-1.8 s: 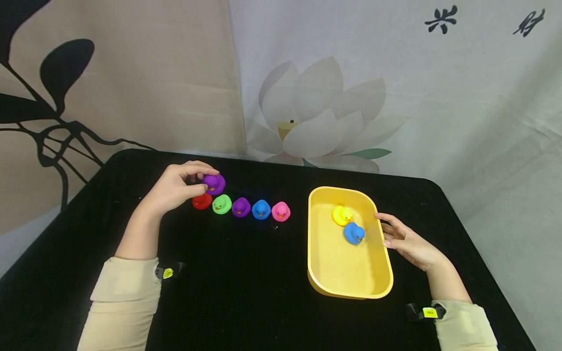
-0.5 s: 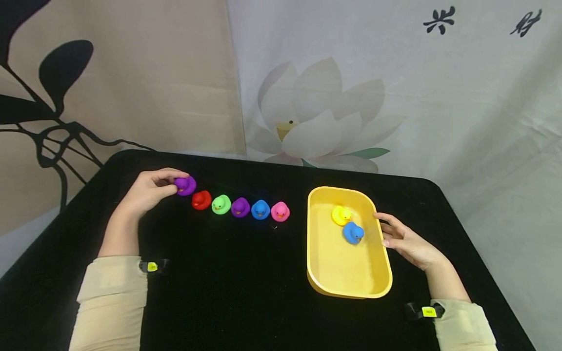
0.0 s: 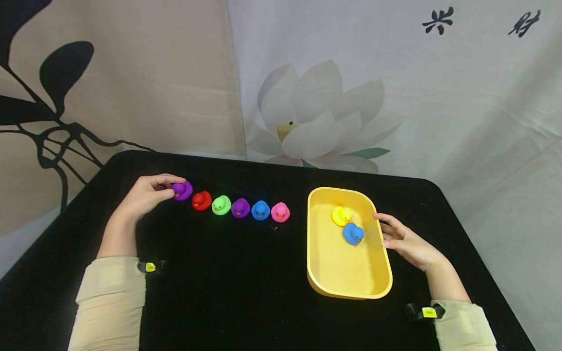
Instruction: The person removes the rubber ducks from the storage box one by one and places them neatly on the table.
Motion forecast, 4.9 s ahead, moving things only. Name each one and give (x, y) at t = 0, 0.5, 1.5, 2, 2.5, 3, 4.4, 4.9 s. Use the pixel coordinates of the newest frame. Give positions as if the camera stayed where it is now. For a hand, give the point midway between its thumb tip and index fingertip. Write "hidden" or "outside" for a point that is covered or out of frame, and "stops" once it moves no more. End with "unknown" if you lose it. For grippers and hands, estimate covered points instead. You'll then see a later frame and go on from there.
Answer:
left hand: (175, 184) (176, 189) (176, 190) (175, 191) (176, 185) (188, 176) (277, 203) (316, 223)

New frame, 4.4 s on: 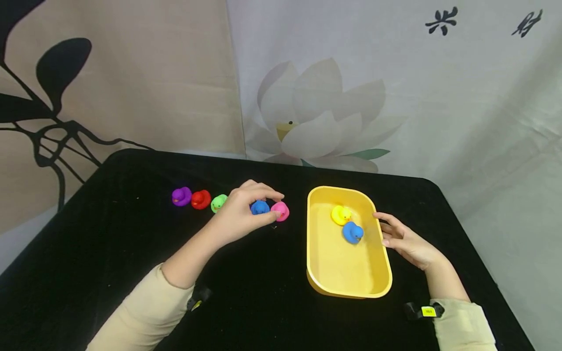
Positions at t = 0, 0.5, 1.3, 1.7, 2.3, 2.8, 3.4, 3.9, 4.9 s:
left hand: (277, 205) (316, 226) (346, 243) (353, 238) (355, 231) (356, 233) (356, 235) (358, 231) (358, 230)

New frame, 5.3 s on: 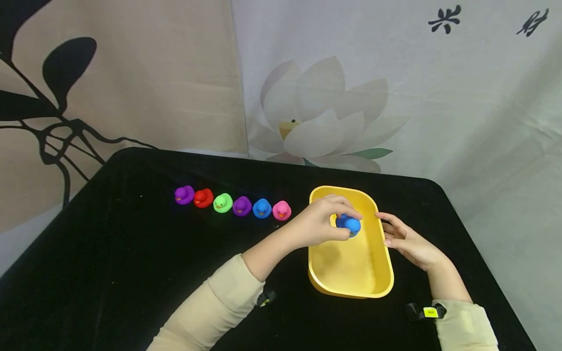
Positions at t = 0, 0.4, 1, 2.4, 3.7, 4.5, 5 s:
blue rubber duck: (349, 225) (337, 219) (310, 207) (237, 184) (183, 173) (167, 178) (164, 182)
left hand: (349, 227) (336, 219) (309, 208) (232, 183) (176, 168) (160, 170) (157, 174)

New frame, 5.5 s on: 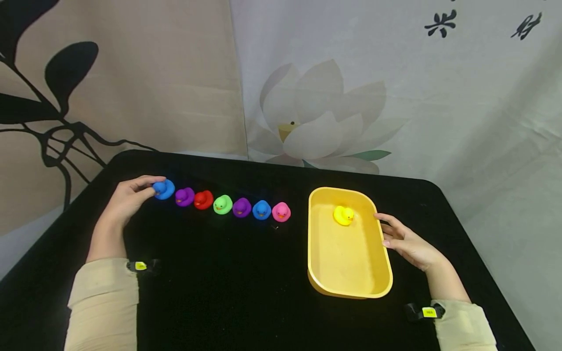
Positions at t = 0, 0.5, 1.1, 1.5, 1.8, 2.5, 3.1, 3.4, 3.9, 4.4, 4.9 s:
left hand: (156, 181) (156, 185) (157, 186) (157, 187) (156, 185) (173, 169) (210, 169) (233, 175) (267, 194) (302, 207) (329, 211)

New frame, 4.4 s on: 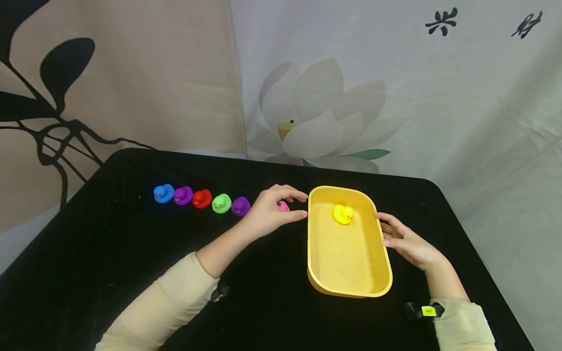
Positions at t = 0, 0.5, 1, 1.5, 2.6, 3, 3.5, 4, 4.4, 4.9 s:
yellow rubber duck: (343, 214) (343, 214) (343, 214) (343, 214) (345, 214) (346, 215) (348, 212) (349, 206) (353, 202) (352, 198)
left hand: (302, 206) (329, 210) (345, 209) (348, 206) (344, 211) (345, 212) (347, 207) (348, 202) (351, 197) (350, 194)

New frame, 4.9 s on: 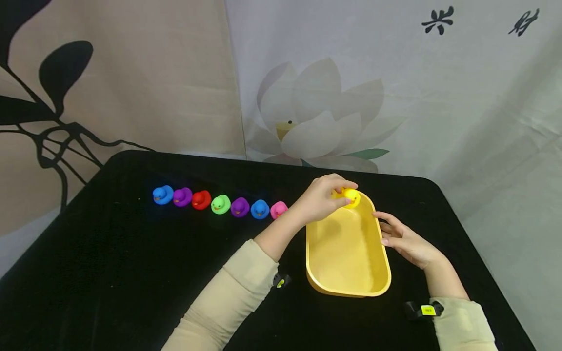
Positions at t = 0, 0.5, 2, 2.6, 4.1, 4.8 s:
yellow rubber duck: (350, 198) (343, 195) (265, 191) (233, 192) (161, 180) (142, 180)
left hand: (348, 194) (340, 192) (260, 189) (228, 192) (153, 179) (134, 177)

